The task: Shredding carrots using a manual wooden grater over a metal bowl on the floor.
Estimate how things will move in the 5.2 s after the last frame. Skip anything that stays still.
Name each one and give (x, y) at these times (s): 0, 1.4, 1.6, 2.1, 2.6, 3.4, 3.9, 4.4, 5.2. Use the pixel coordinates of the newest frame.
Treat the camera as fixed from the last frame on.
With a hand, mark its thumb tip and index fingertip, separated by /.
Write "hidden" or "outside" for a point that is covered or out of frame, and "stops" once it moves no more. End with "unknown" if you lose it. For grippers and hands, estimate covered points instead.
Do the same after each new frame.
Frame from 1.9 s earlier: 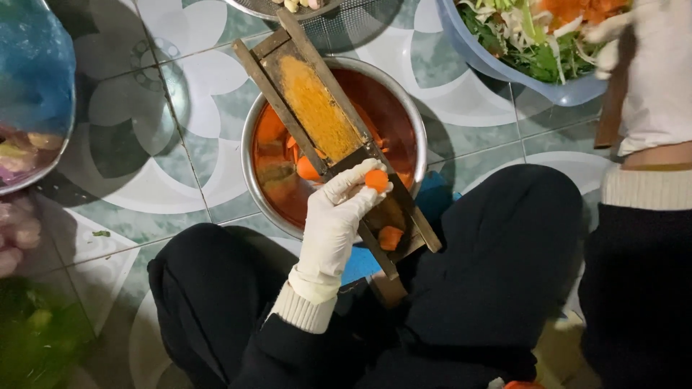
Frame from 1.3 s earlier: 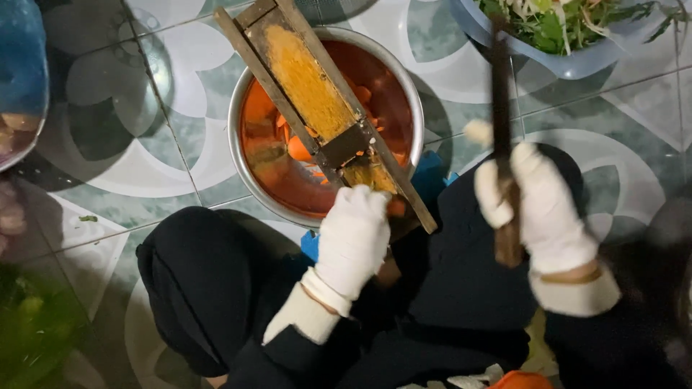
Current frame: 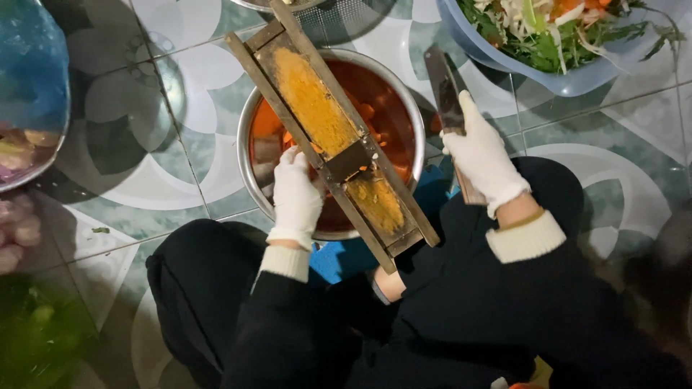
knife with wooden handle: (452, 119) (439, 97) stops
large peeled carrot: hidden (359, 201) (386, 199) (360, 196) (369, 197) (344, 120) (451, 170) (456, 172) (473, 166)
left hand: (321, 174)/(313, 155) (330, 226)/(325, 212) (309, 205)/(276, 169) (282, 97)/(255, 78) (280, 99)/(259, 81) (280, 100)/(257, 81) (364, 205)/(383, 177) (377, 183)/(383, 177) (492, 15)/outside
right hand: (451, 138)/(461, 91) (346, 219)/(341, 190) (370, 219)/(368, 190) (370, 212)/(356, 173) (374, 213)/(367, 174) (343, 139)/(343, 93) (470, 175)/(445, 151) (484, 176)/(449, 163) (502, 172)/(460, 156)

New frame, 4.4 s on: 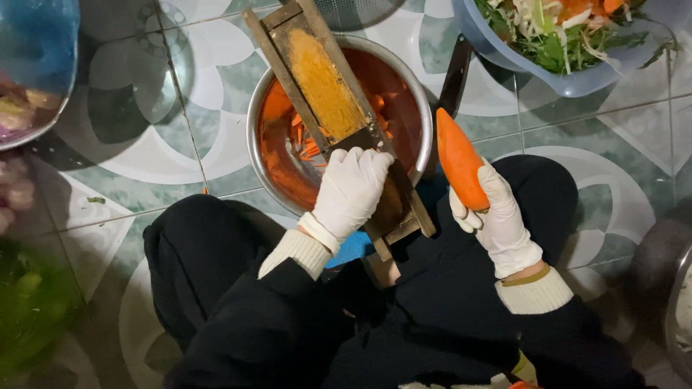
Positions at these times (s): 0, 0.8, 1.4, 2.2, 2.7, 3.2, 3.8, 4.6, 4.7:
large peeled carrot: (461, 161) (476, 158) (448, 169) (360, 156) (362, 168) (346, 146) (366, 184) (388, 190) (383, 205)
left hand: (383, 169)/(389, 163) (505, 9)/outside (456, 179)/(431, 138) (287, 72)/(265, 58) (281, 84)/(257, 65) (285, 84)/(267, 65) stops
right hand: (489, 165)/(454, 153) (504, 164)/(464, 149) (465, 182)/(447, 180) (359, 181)/(355, 136) (365, 194)/(357, 150) (349, 161)/(337, 115) (370, 198)/(364, 160) (396, 222)/(393, 166) (387, 229)/(386, 183)

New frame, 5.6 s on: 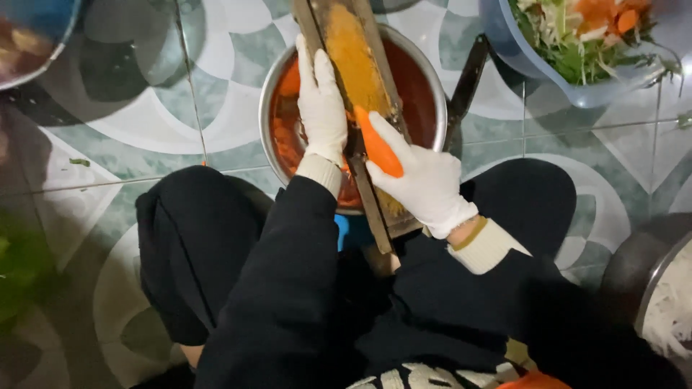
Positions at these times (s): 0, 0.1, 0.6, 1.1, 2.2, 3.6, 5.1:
wooden grater: (365, 103) (361, 99) (370, 111) (367, 102) (366, 109) (362, 102) (371, 119)
large peeled carrot: (377, 143) (376, 136) (413, 192) (396, 157) (388, 101) (384, 122) (373, 69)
right hand: (377, 162)/(379, 109) (376, 156)/(380, 105) (412, 210)/(415, 165) (395, 176)/(395, 129) (385, 104)/(384, 71) (379, 128)/(382, 85) (365, 78)/(368, 31)

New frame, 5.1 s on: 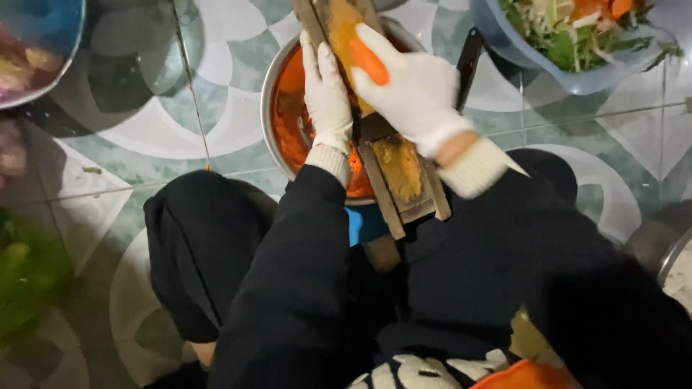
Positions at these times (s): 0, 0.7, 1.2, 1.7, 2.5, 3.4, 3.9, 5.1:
wooden grater: (370, 113) (367, 90) (361, 79) (364, 92) (373, 95) (374, 97) (374, 97) (379, 96)
large peeled carrot: (369, 63) (381, 122) (381, 118) (362, 56) (402, 160) (406, 159) (393, 141) (399, 163)
left hand: (325, 53)/(307, 32) (321, 47)/(304, 29) (313, 39)/(301, 21) (316, 46)/(326, 32) (322, 52)/(310, 34) (328, 50)/(314, 33) (329, 49)/(314, 32) (336, 50)/(320, 31)
right hand: (361, 72)/(362, 26) (374, 125)/(375, 84) (371, 120)/(377, 78) (353, 56)/(371, 28) (392, 183)/(402, 129) (395, 171)/(401, 128) (393, 142)/(394, 108) (390, 164)/(397, 148)

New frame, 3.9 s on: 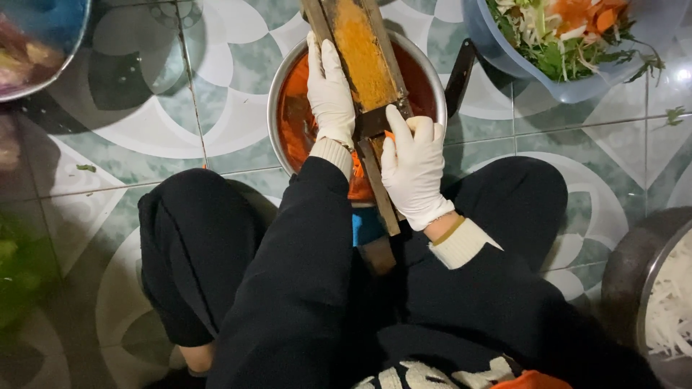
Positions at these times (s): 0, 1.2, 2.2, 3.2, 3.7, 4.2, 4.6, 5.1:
large peeled carrot: (390, 138) (396, 161) hidden (400, 186) (400, 186) (400, 186) (393, 178) (398, 153)
left hand: (328, 49)/(314, 33) (335, 50)/(319, 32) (343, 62)/(322, 36) (332, 45)/(318, 32) stops
right hand: (390, 140)/(391, 107) (387, 161)/(394, 146) (342, 37)/(355, 30) (385, 136)/(381, 128) (381, 108)/(386, 111) (476, 133)/(467, 121) (388, 204)/(396, 164) (398, 176)/(402, 138)

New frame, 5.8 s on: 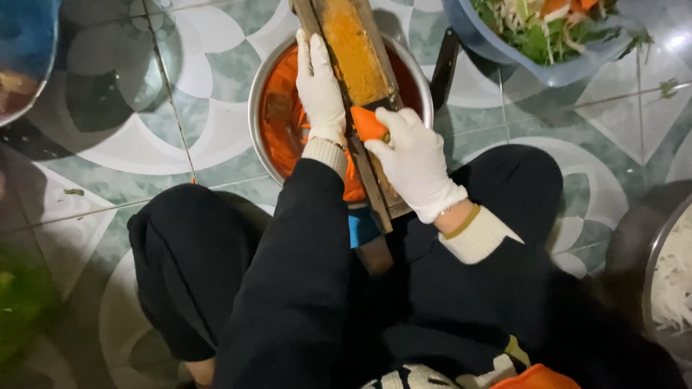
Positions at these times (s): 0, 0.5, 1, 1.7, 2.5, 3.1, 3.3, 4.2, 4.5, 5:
large peeled carrot: (369, 123) (355, 63) (403, 121) (377, 124) (364, 57) stops
right hand: (374, 145)/(377, 113) (359, 80)/(363, 56) (400, 136)/(396, 112) (380, 143)/(384, 109) (376, 74)/(375, 48) (383, 126)/(384, 118) (379, 126)/(388, 126) (387, 127)/(389, 127) (382, 118)/(386, 116) (382, 119)/(384, 116)

